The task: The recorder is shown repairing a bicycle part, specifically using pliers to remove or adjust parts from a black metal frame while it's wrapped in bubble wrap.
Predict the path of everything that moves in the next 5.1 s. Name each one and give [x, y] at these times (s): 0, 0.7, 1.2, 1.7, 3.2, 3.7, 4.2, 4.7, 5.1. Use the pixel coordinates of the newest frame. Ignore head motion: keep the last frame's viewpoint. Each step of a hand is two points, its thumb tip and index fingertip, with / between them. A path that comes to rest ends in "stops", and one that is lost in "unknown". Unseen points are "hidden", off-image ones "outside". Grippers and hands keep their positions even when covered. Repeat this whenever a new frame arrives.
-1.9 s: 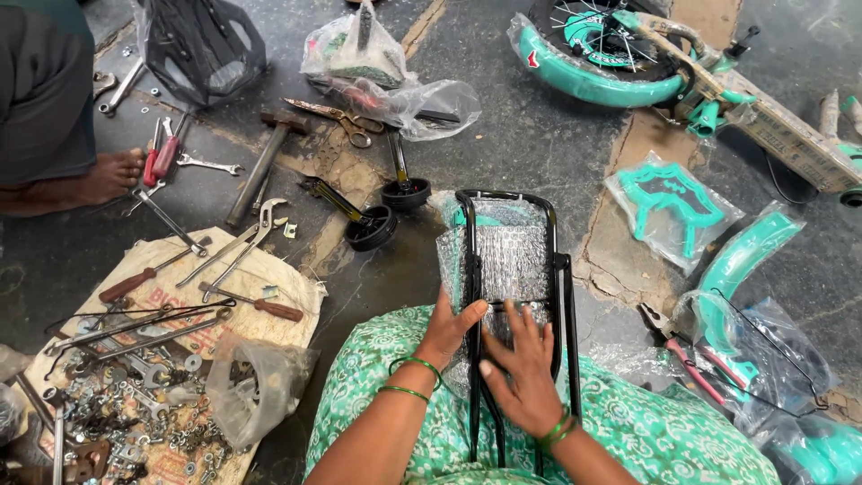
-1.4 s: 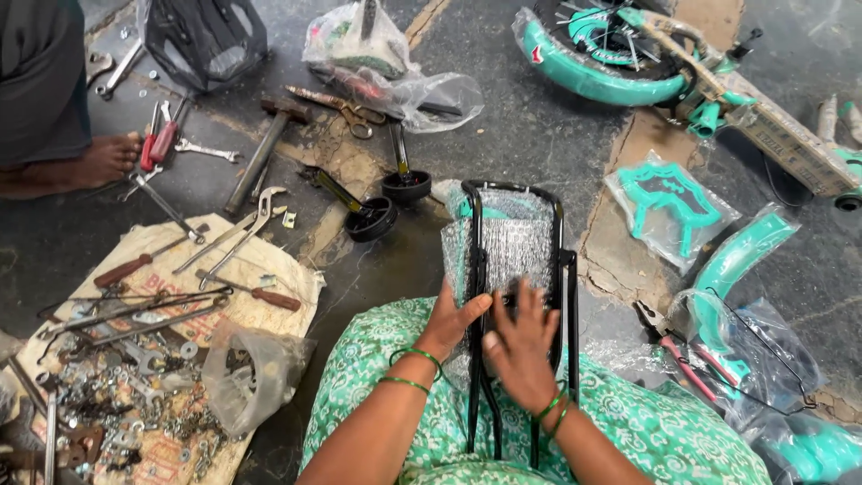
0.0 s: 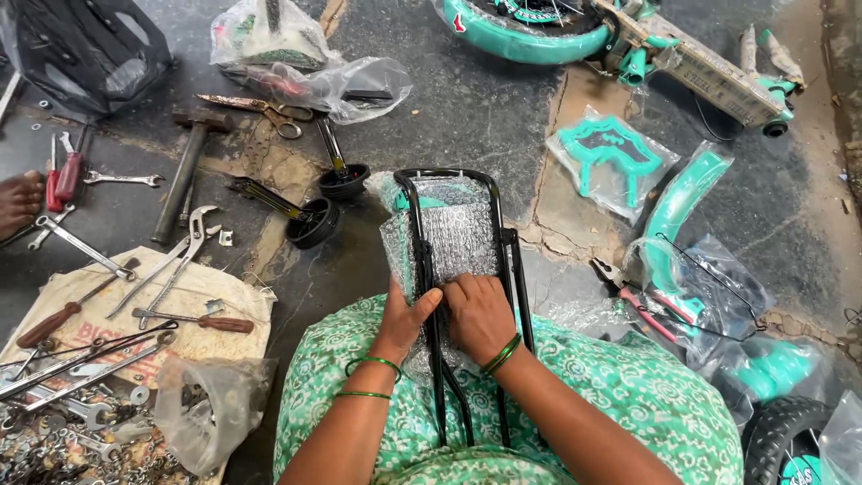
black metal bicycle rack with bubble-wrapped seat: [455, 264] [457, 260] [444, 261] [434, 253] [442, 272] [455, 268] [461, 266] stops
pink-handled pliers: [633, 299] [633, 299] [633, 299] [628, 289] [565, 398] [587, 352] [591, 352] [571, 374] [599, 367]
left hand: [435, 293]/[417, 259] [437, 297]/[406, 261] [436, 303]/[406, 261] [408, 304]/[382, 272] [455, 353]/[407, 303] [469, 360]/[415, 307] [474, 366]/[419, 310] stops
right hand: [451, 302]/[446, 289] [488, 290]/[487, 276] [483, 285]/[494, 275] [622, 290]/[637, 294] [596, 455]/[590, 432] [610, 419]/[598, 382] [615, 418]/[602, 375] [594, 429]/[588, 421] [630, 439]/[616, 399]

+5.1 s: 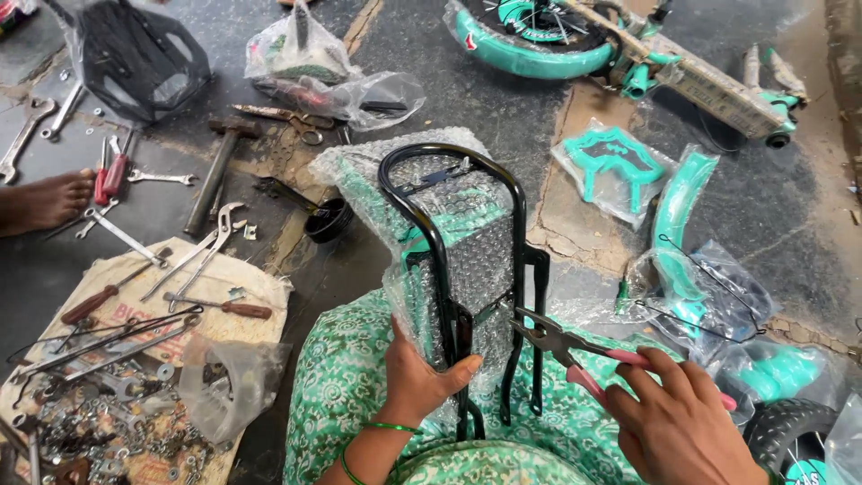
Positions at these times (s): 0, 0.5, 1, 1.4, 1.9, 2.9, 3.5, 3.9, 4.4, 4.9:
pink-handled pliers: [595, 362] [591, 346] [564, 362] [594, 376] [589, 353] [592, 361] [589, 361] [562, 373] [570, 410] [558, 404]
left hand: [478, 359]/[424, 304] [481, 361]/[429, 309] [485, 366]/[430, 307] [477, 363]/[420, 306] [481, 365]/[429, 313] [481, 363]/[426, 305] [489, 372]/[430, 309] [486, 368]/[428, 308] [471, 371]/[432, 310] [483, 379]/[445, 317]
right hand: [624, 433]/[611, 393] [628, 388]/[625, 357] [602, 423]/[596, 411] [624, 454]/[609, 416] [627, 393]/[613, 355] [617, 424]/[606, 386] [621, 406]/[610, 376] [586, 429]/[581, 432] [610, 467]/[602, 445] [595, 453]/[601, 434]

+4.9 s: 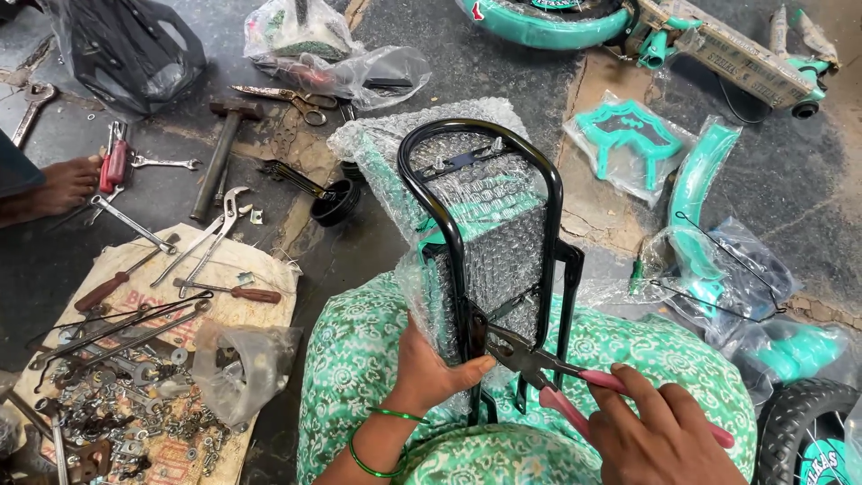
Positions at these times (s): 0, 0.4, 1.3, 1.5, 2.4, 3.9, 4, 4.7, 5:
pink-handled pliers: [568, 388] [548, 397] [571, 390] [552, 394] [569, 386] [549, 396] [558, 404] [577, 397] [567, 401]
right hand: [606, 437]/[612, 418] [577, 483]/[571, 464] [619, 430]/[612, 401] [586, 459]/[580, 430] [604, 437]/[607, 406] [598, 482]/[595, 473] [604, 484]/[604, 483] [609, 457]/[613, 441] [603, 463]/[592, 441]

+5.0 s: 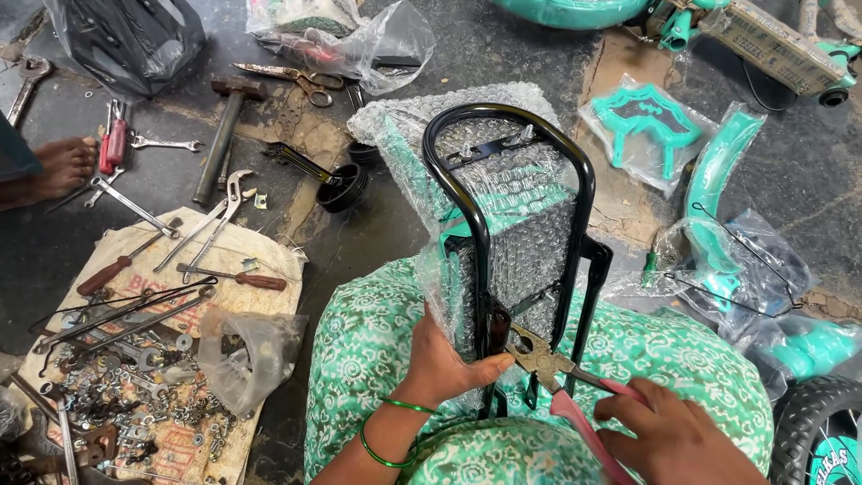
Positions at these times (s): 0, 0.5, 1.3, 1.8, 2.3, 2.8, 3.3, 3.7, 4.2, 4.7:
pink-handled pliers: [579, 393] [603, 404] [587, 382] [577, 394] [583, 391] [589, 388] [593, 388] [581, 390] [583, 406] [642, 360]
right hand: [615, 456]/[604, 434] outside/[617, 476] [628, 434]/[620, 413] [603, 451]/[603, 427] unknown

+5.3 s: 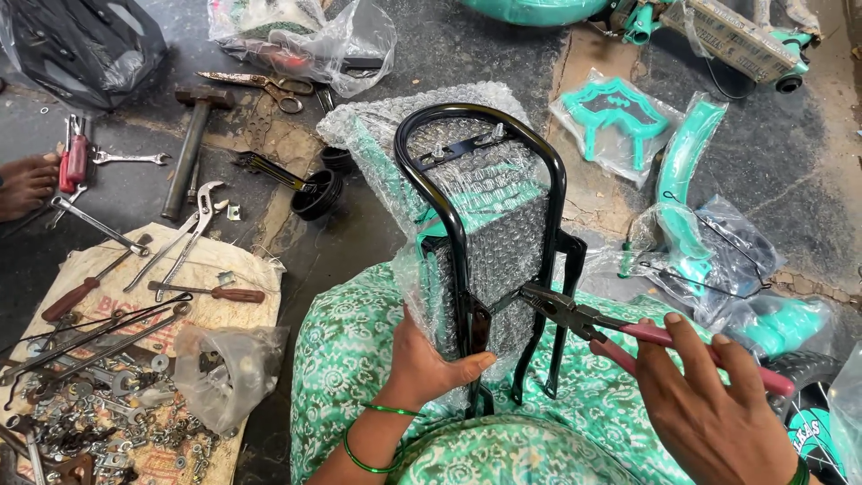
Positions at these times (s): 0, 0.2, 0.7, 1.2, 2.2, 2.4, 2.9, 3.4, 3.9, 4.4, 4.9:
black metal bicycle rack with bubble-wrapped seat: [488, 238] [483, 239] [502, 236] [500, 232] [506, 238] [510, 237] [507, 236] [513, 237] [500, 231] [468, 235] [464, 254]
pink-handled pliers: [617, 338] [613, 334] [616, 337] [604, 346] [619, 341] [623, 344] [622, 341] [621, 339] [593, 346] [568, 371] [519, 332]
left hand: [493, 360]/[445, 285] [495, 356]/[451, 287] [505, 358]/[459, 285] [508, 360]/[455, 284] [507, 364]/[448, 284] [507, 364]/[452, 286] [505, 362]/[451, 289] [514, 357]/[455, 288] [509, 346]/[456, 280] [468, 326]/[426, 267] [461, 336]/[456, 294]
right hand: [651, 382]/[658, 355] [651, 371]/[649, 342] [632, 372]/[636, 309] [624, 408]/[624, 323] [637, 404]/[643, 379] [643, 408]/[648, 381] [651, 389]/[634, 357] [638, 391]/[635, 306] [602, 397]/[605, 336] [594, 425]/[607, 417] [530, 373]/[526, 359]

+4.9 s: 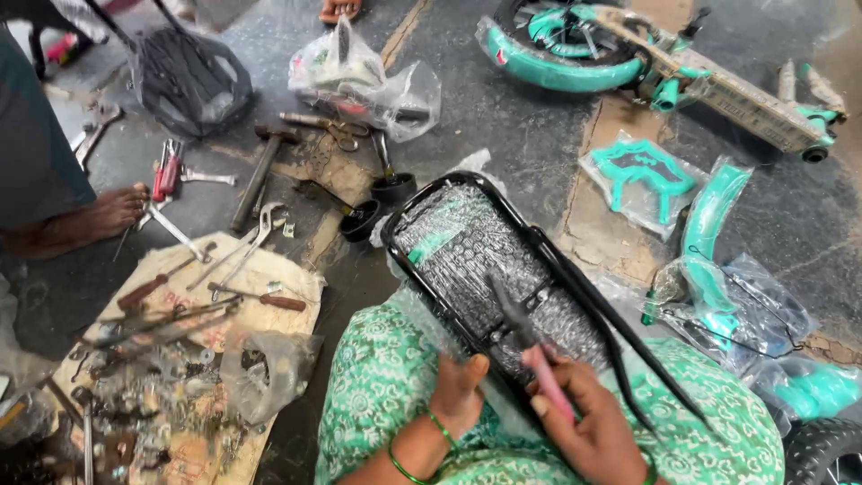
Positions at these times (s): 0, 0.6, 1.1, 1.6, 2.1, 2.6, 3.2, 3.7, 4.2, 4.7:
black metal bicycle rack with bubble-wrapped seat: [488, 279] [468, 298] [452, 302] [457, 302] [457, 303] [457, 302] stops
pink-handled pliers: [533, 356] [516, 429] [591, 389] [568, 396] [563, 395] [566, 401] [579, 400] [564, 385] [558, 378] [554, 402]
left hand: [478, 355]/[476, 316] [422, 347]/[446, 318] [426, 371]/[419, 380] [436, 365]/[441, 366] [436, 369]/[439, 369] [444, 377]/[440, 357] [450, 376]/[448, 364] [444, 366]/[436, 347] [444, 367]/[439, 369] [446, 361]/[437, 343]
right hand: [541, 396]/[539, 383] [534, 454]/[531, 428] [612, 438]/[613, 412] [614, 436]/[619, 427] [613, 426]/[623, 422] [610, 447]/[574, 411] [612, 466]/[607, 440] [616, 445]/[585, 402] [611, 432]/[594, 390] [598, 466]/[593, 447]

